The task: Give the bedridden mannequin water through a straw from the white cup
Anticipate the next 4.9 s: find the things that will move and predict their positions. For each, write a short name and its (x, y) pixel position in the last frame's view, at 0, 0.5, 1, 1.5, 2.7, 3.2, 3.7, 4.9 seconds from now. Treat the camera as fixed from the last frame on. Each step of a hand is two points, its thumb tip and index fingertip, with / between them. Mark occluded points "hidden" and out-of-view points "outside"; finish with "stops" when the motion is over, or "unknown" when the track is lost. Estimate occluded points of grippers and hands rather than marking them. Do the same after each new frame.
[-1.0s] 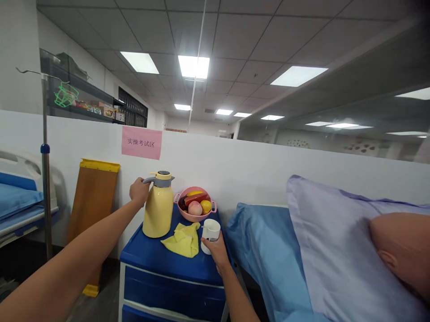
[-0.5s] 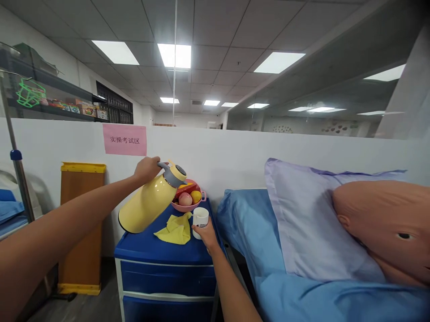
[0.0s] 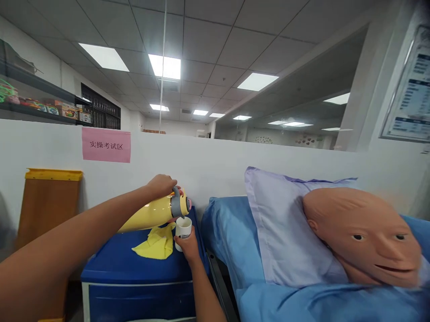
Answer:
yellow thermos jug with grey handle: (155, 213) (153, 210) (153, 207) (154, 205) (138, 208) (135, 209) (141, 213) (141, 213)
left hand: (178, 188)/(171, 188) (177, 194)/(178, 194) (180, 193)/(180, 194) (184, 192)/(181, 193) (138, 169)/(136, 173) (119, 182)/(120, 190) unknown

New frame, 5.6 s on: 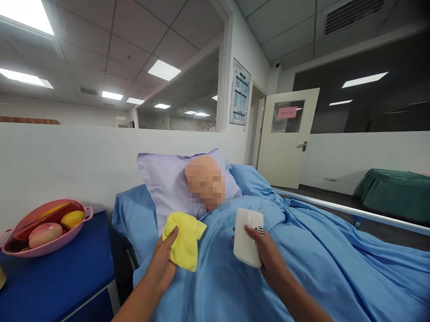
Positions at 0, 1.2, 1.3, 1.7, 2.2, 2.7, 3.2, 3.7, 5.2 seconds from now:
white cup with straw: (249, 237) (236, 235) (236, 235) (236, 236) (233, 231) (233, 233) (234, 233) (240, 231) (248, 230)
yellow cloth: (184, 239) (205, 224) stops
left hand: (179, 229)/(180, 224) (198, 217)/(204, 214) (198, 216)/(205, 214) (198, 216)/(204, 214) (197, 217)/(203, 214) (197, 217)/(203, 214) (198, 218)/(203, 214) (198, 218)/(203, 215) (204, 221)/(196, 211)
right hand: (245, 224)/(241, 225) (230, 227)/(231, 223) (229, 227)/(230, 223) (229, 227)/(230, 223) (226, 222)/(227, 219) (228, 226)/(228, 222) (231, 226)/(226, 224) (237, 222)/(230, 223) (247, 224)/(237, 220)

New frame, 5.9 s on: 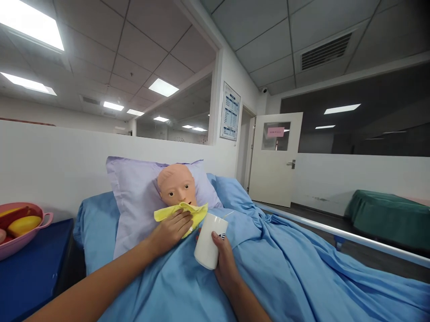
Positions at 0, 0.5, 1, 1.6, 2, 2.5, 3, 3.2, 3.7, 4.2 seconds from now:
yellow cloth: (183, 214) (194, 207) (198, 205) (195, 208) (196, 204) (201, 199) (197, 198) (196, 197) (196, 201) (188, 210)
left hand: (190, 226)/(196, 221) (200, 219)/(204, 215) (204, 214)/(207, 212) (200, 225)/(203, 224) (198, 218)/(200, 218) (202, 214)/(205, 214) unknown

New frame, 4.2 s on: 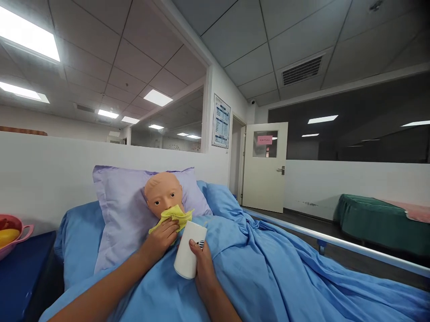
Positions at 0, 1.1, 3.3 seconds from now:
white cup with straw: (190, 250) outside outside
yellow cloth: (173, 217) outside outside
left hand: (177, 237)/(180, 236) outside outside
right hand: (190, 238)/(190, 233) outside/(1, 262) outside

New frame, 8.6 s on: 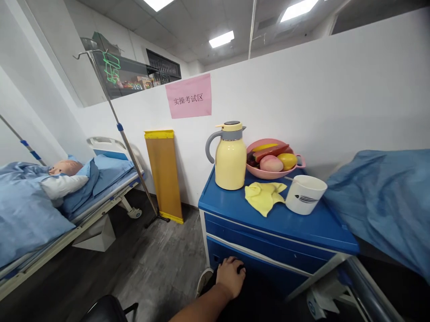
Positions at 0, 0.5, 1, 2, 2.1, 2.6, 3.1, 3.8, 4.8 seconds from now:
yellow thermos jug with grey handle: (230, 158) (230, 158) (230, 158) (222, 162) (217, 159) (202, 155) (206, 165) (220, 160) (245, 161)
white cup with straw: (305, 195) (305, 195) (305, 195) (299, 201) (291, 202) (266, 221) (260, 230) (273, 232) (295, 241)
left hand: (240, 269)/(242, 264) (240, 268)/(241, 263) (226, 237)/(237, 232) (210, 131)/(210, 136) (212, 123)/(211, 130) (253, 106)/(236, 115) (273, 129)/(269, 131) (287, 129)/(281, 133) (350, 129)/(336, 132)

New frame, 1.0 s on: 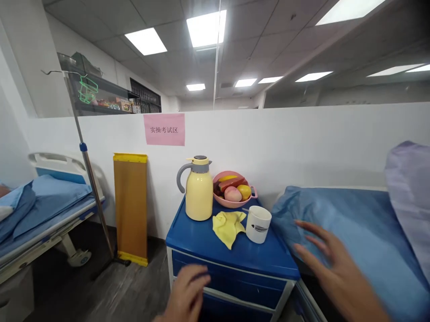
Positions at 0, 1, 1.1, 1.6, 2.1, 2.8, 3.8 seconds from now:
yellow thermos jug with grey handle: (199, 191) (193, 194) (189, 192) (172, 193) (175, 205) (188, 201) (209, 202)
white cup with straw: (258, 224) (256, 233) (250, 235) (230, 259) (223, 272) (233, 273) (251, 280)
left hand: (196, 282)/(207, 273) (183, 164)/(183, 169) (185, 158)/(184, 164) (214, 157)/(202, 160) (226, 181)/(225, 179) (234, 183)/(232, 183) (269, 188)/(264, 187)
right hand: (285, 235)/(295, 223) (245, 232)/(257, 223) (240, 234)/(252, 224) (215, 265)/(232, 242) (209, 279)/(228, 248) (216, 279)/(236, 249) (237, 289)/(255, 259)

